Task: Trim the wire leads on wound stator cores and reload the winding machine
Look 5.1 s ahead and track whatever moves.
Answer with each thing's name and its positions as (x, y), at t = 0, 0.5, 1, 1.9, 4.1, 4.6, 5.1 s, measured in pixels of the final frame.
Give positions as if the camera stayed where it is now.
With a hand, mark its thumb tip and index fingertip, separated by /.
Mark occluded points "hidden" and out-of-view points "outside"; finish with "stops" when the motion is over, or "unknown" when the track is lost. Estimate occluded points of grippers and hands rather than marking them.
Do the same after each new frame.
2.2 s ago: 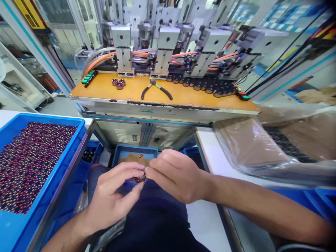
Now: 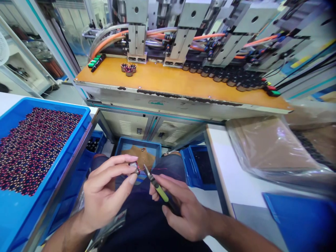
green and black wire cutters: (159, 189) (159, 190) (169, 187) (160, 191) hidden hidden hidden
red wire-wound stator core: (134, 168) (135, 169) (133, 168) (135, 171) (7, 217) (32, 210) hidden
left hand: (132, 176)/(137, 169) (132, 177)/(138, 172) (129, 179)/(125, 172) (130, 184)/(120, 175) (14, 216)/(18, 203) (35, 213)/(39, 203) (21, 201)/(20, 183)
right hand: (168, 207)/(152, 176) (166, 208)/(151, 180) (176, 210)/(164, 176) (173, 219)/(155, 180) unknown

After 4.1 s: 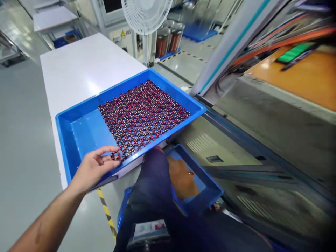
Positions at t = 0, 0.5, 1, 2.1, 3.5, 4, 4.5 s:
left hand: (122, 162)/(122, 150) (118, 160)/(121, 153) (127, 153)/(129, 135) unknown

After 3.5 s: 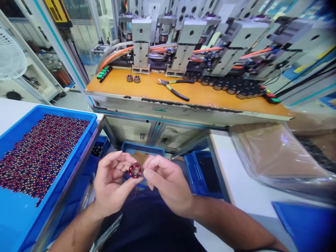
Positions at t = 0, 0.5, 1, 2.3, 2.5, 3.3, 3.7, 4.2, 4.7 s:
red wire-wound stator core: (135, 171) (139, 174) (144, 177) (147, 186) (147, 187) (145, 193) (147, 196) (144, 196) (144, 197)
left hand: (140, 179)/(122, 154) (139, 181)/(131, 158) (143, 186)/(144, 170) (147, 196)/(150, 180) (148, 198)/(151, 182) (148, 214)/(152, 183) (151, 221)/(155, 187) (145, 217)/(151, 193) (143, 216)/(151, 195)
right hand: (143, 173)/(148, 179) (149, 173)/(154, 181) (152, 177)/(159, 184) (152, 184)/(158, 186) (154, 184)/(158, 191) (154, 198)/(161, 200) (155, 203)/(162, 209) (172, 201)/(164, 195) (160, 202)/(154, 199)

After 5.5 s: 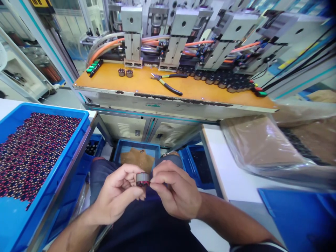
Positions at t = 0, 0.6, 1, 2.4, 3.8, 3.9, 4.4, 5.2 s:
red wire-wound stator core: (142, 180) (147, 189) (145, 172) (147, 165) (145, 164) (144, 164) (150, 158) (145, 163)
left hand: (141, 190)/(144, 180) (136, 191)/(147, 176) (144, 190)/(140, 179) (147, 178)/(144, 169) (146, 175)/(139, 165) (145, 176)/(139, 165) (145, 175)/(140, 152) (145, 172)/(147, 161)
right hand: (153, 180)/(152, 184) (161, 192)/(157, 192) (157, 172)/(155, 174) (162, 166)/(159, 169) (147, 172)/(152, 175) (146, 173)/(144, 168) (154, 162)/(153, 159) (158, 166)/(157, 170)

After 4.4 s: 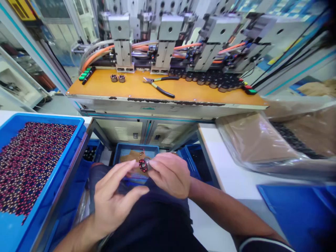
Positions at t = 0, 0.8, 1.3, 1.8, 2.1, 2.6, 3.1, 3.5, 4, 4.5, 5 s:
green and black wire cutters: (158, 84) (158, 84) (158, 84) (150, 81) (147, 83) (169, 105) (153, 192) (149, 188) (152, 190) (157, 189) (154, 195)
red wire-wound stator core: (145, 165) (140, 171) (139, 177) (126, 170) (115, 170) (120, 167) (124, 164) (124, 165) (125, 166) (122, 169) (126, 172)
left hand: (142, 183)/(135, 160) (141, 180)/(142, 169) (137, 186)/(145, 177) (125, 181)/(129, 174) (116, 181)/(118, 175) (120, 178)/(122, 172) (124, 174)/(127, 167) (124, 175)/(127, 169) (125, 175)/(129, 168) (122, 179)/(112, 172) (124, 183)/(109, 179)
right hand: (150, 169)/(148, 166) (153, 172)/(152, 178) (153, 176)/(154, 182) (140, 88)/(145, 79) (139, 91)/(147, 85) (170, 118)/(165, 104) (160, 215)/(139, 182) (156, 210)/(138, 176) (155, 209)/(144, 206) (164, 208)/(145, 179) (164, 223)/(142, 205)

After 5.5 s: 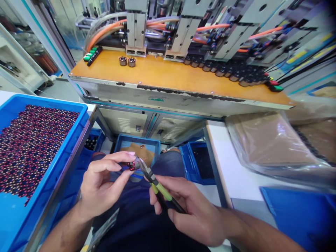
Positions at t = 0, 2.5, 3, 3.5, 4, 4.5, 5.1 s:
green and black wire cutters: (159, 187) hidden hidden (160, 58) (159, 57) (160, 56) (172, 65)
red wire-wound stator core: (134, 164) (11, 223) hidden hidden hidden hidden hidden
red wire-wound stator core: (123, 61) (123, 61) (123, 61) (123, 61) (120, 55) (97, 64) (127, 168)
left hand: (129, 176)/(120, 170) (16, 224)/(20, 207) (22, 216)/(18, 199) unknown

